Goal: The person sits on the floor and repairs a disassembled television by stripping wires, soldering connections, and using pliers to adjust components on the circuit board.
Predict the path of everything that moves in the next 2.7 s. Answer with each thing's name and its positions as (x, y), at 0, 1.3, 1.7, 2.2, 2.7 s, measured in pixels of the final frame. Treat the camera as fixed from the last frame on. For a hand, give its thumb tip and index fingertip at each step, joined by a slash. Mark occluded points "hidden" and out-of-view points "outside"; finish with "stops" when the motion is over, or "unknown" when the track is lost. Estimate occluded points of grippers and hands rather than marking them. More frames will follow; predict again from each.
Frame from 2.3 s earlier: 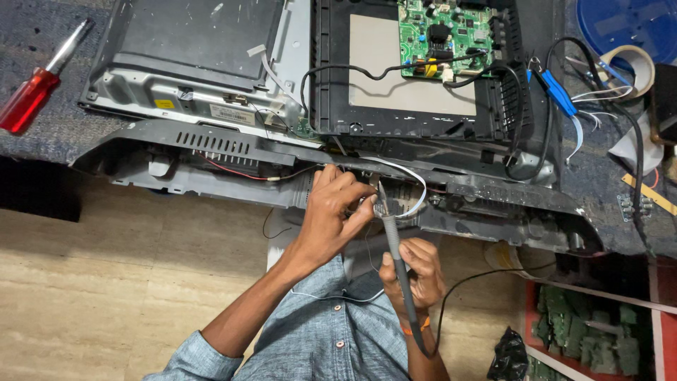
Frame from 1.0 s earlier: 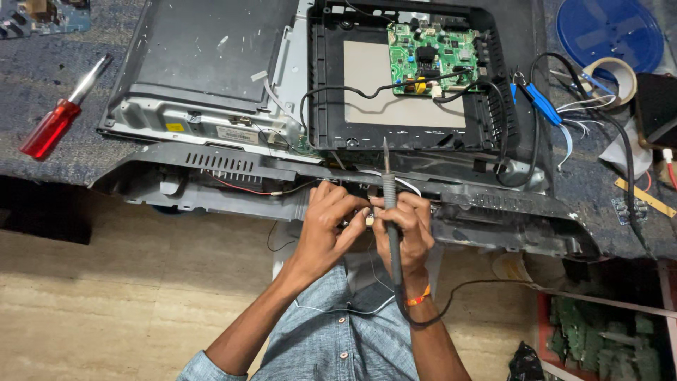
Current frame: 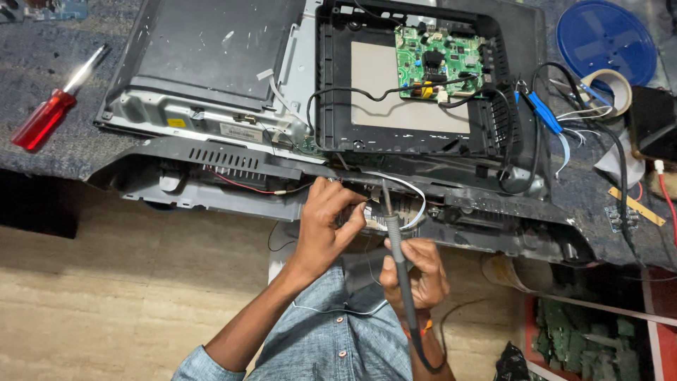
grey soldering iron: (395, 233) (426, 209) (390, 184) (389, 183) (513, 173)
left hand: (364, 208)/(360, 204) (361, 211)/(361, 203) (361, 212)/(361, 205) (366, 212)/(365, 205) (349, 193)/(345, 196)
right hand: (391, 255)/(407, 241) (402, 232)/(411, 223) (373, 207)/(380, 205) (375, 206)/(381, 207) (463, 193)/(474, 198)

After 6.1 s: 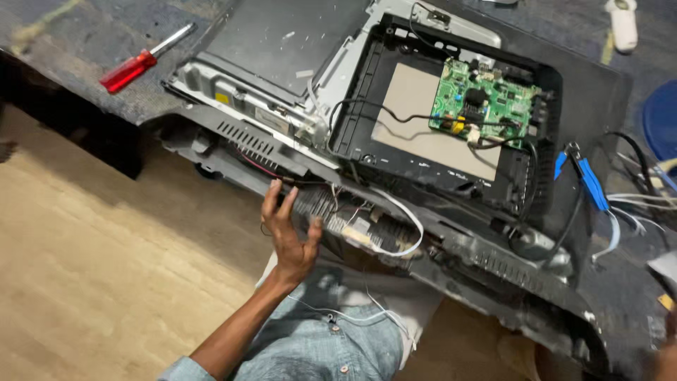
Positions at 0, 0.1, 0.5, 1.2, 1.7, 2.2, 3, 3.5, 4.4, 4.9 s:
loose thin white wire: (349, 317) (349, 317) (349, 317) (328, 306) (391, 280) (384, 264) (395, 271) (393, 276) (365, 248) (359, 253)
left hand: (317, 217)/(293, 189) (310, 218)/(287, 191) (258, 227)/(262, 223) (321, 274)/(322, 267) (363, 258)/(369, 257) (361, 238)/(362, 239) (341, 213)/(341, 206) (375, 279)/(373, 275) (346, 194)/(343, 188) (320, 218)/(323, 216)

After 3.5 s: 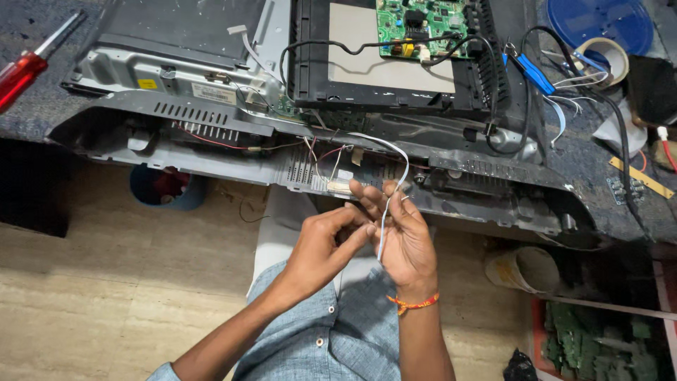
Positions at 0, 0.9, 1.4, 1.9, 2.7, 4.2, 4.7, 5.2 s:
loose thin white wire: (383, 224) (345, 207) (333, 216) (318, 212) (324, 222) (320, 215) (301, 198) (310, 185)
thin red and black wire pair: (329, 153) (329, 149) (318, 164) (320, 164) (319, 164) (317, 169) (317, 161) (317, 159)
left hand: (370, 228)/(366, 226) (315, 148)/(310, 143) (293, 190)/(295, 188) (303, 191)/(308, 186) (306, 191)/(313, 186) (304, 196)/(303, 192) (295, 183)/(295, 184) (283, 200)/(299, 174)
right hand: (399, 195)/(389, 189) (355, 181)/(349, 175) (334, 218)/(335, 202) (329, 215)/(330, 207) (340, 199)/(339, 197) (317, 203)/(320, 188) (313, 190)/(312, 178) (320, 187)/(319, 177)

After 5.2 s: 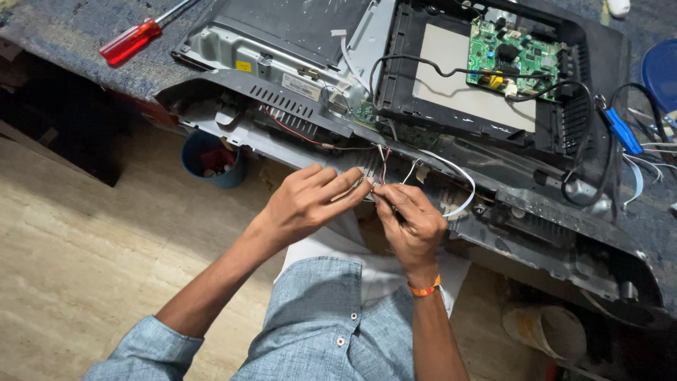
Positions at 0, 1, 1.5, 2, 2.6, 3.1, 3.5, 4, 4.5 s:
loose thin white wire: (381, 193) (382, 197) (380, 198) (391, 223) (377, 197) stops
left hand: (343, 200)/(366, 180) (343, 196)/(367, 183) (368, 203)/(368, 191) (379, 212)/(369, 191) (363, 199)/(368, 184) (356, 208)/(367, 191) (348, 202)/(356, 181) (370, 213)/(362, 185) (368, 192)/(372, 178)
right hand: (378, 196)/(381, 186) (381, 198)/(385, 187) (385, 192)/(389, 186) (392, 191)/(397, 185) (382, 195)/(385, 187) stops

